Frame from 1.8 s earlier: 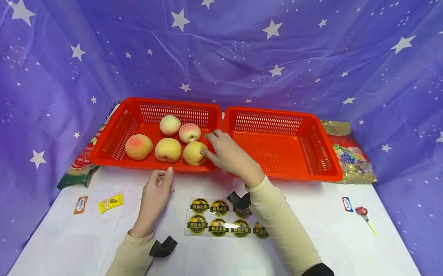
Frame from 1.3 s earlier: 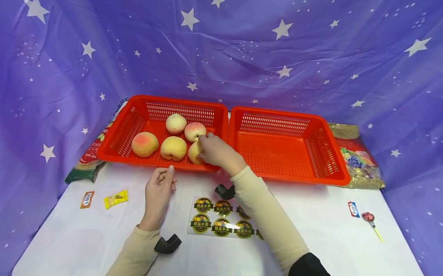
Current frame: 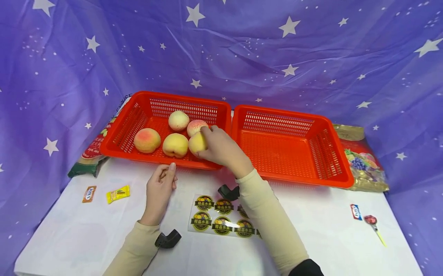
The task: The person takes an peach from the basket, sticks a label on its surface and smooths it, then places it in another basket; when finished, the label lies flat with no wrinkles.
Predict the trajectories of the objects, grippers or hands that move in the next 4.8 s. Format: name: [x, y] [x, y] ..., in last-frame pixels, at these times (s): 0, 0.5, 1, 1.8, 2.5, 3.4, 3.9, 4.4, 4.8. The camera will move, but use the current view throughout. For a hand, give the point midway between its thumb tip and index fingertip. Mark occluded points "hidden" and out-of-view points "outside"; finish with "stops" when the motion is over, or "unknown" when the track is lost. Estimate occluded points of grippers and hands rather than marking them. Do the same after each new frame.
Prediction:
yellow peach with red blush: [200, 144] [220, 151] [235, 211] [226, 231] [222, 242] [229, 236] stops
clear sticker sheet: [233, 217] [233, 217] [233, 217] [233, 217] [236, 211] [235, 198] stops
round black and gold label: [266, 210] [266, 210] [266, 210] [266, 210] [269, 206] [267, 193] stops
round black and gold label: [243, 210] [243, 210] [243, 210] [243, 210] [251, 204] [248, 191] stops
left hand: [174, 170] [175, 170] [175, 169] [191, 200] [201, 201] [200, 189] stops
right hand: [199, 144] [217, 153] [237, 217] [230, 240] [227, 251] [234, 245] [271, 198] stops

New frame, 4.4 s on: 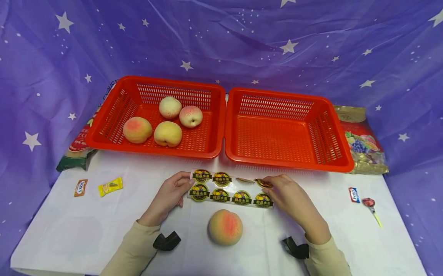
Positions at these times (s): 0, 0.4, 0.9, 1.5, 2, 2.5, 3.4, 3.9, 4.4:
yellow peach with red blush: [226, 228] [226, 228] [226, 228] [226, 228] [226, 228] [231, 216] [227, 198] stops
round black and gold label: [263, 183] [262, 181] [262, 180] [263, 179] [263, 179] [272, 177] [241, 187] [236, 190] [234, 191]
left hand: [194, 181] [194, 181] [192, 180] [224, 236] [230, 241] [233, 219] [221, 188] stops
right hand: [266, 188] [268, 188] [271, 186] [272, 184] [273, 184] [277, 181] [251, 199] [245, 204] [237, 209]

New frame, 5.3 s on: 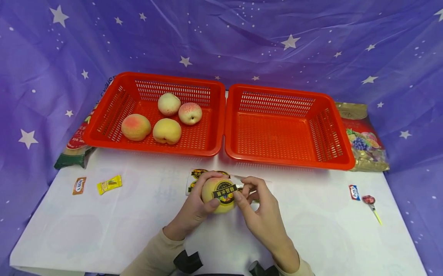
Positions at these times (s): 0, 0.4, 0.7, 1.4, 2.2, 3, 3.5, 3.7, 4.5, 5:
yellow peach with red blush: [219, 195] [220, 196] [220, 196] [220, 190] [223, 189] [227, 194] [226, 193] [226, 190] [230, 194] [250, 184]
round black and gold label: [224, 192] [226, 194] [227, 195] [221, 190] [224, 190] [230, 195] [231, 194] [225, 187] [229, 193] [250, 183]
left hand: [224, 187] [225, 190] [226, 191] [210, 178] [221, 181] [227, 187] [225, 184] [218, 180] [219, 183] [230, 172]
right hand: [240, 190] [235, 192] [237, 191] [237, 187] [234, 184] [237, 189] [242, 187] [242, 185] [237, 197] [255, 186]

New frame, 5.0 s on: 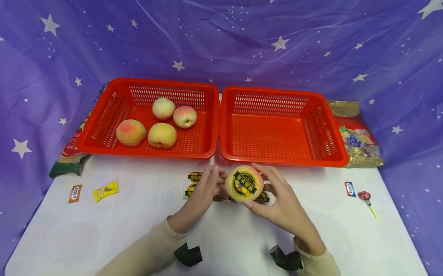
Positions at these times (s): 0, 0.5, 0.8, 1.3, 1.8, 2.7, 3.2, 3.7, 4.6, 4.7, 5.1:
yellow peach with red blush: [244, 184] [267, 127] [257, 110] [244, 116] stops
round black and gold label: [244, 183] [264, 123] [250, 105] [237, 116] [238, 119] stops
left hand: [225, 173] [231, 164] [230, 166] [230, 166] [229, 166] [168, 168] [156, 164] stops
right hand: [249, 186] [271, 126] [259, 108] [244, 114] [244, 114] [257, 123] [249, 168] [202, 157] [156, 134] [156, 135] [157, 137]

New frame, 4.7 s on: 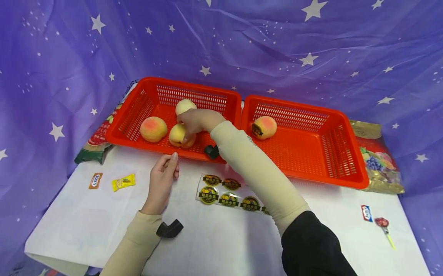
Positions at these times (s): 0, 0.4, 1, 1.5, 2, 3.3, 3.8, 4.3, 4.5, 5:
yellow peach with red blush: [182, 136] [182, 136] [194, 123] [237, 206] [239, 215] [241, 222] stops
round black and gold label: [255, 186] [255, 186] [255, 186] [255, 186] [255, 186] [255, 184] [256, 185] [269, 184] [270, 185] [264, 187]
left hand: [176, 160] [176, 160] [176, 160] [177, 159] [180, 161] [205, 185] [206, 186] [201, 185] [208, 183] [249, 236]
right hand: [180, 134] [180, 136] [197, 125] [241, 210] [243, 222] [261, 188] [264, 188] [277, 186] [280, 188] [274, 192]

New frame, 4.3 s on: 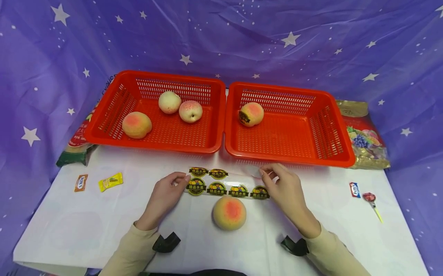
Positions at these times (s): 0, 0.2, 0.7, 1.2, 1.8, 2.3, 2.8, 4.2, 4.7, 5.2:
yellow peach with red blush: [229, 213] [229, 213] [230, 213] [234, 207] [228, 202] [225, 199] [223, 197] [226, 202] [225, 196] [225, 195]
round black and gold label: [256, 172] [257, 173] [251, 176] [251, 174] [235, 185] [231, 188] [228, 187] [231, 198] [226, 191] [226, 190]
left hand: [187, 179] [193, 177] [238, 226] [237, 210] [227, 190] [227, 191] [224, 186] [230, 189] [226, 183] [225, 182]
right hand: [264, 174] [266, 176] [260, 180] [260, 179] [246, 191] [240, 199] [229, 209] [227, 209] [228, 203] [235, 203]

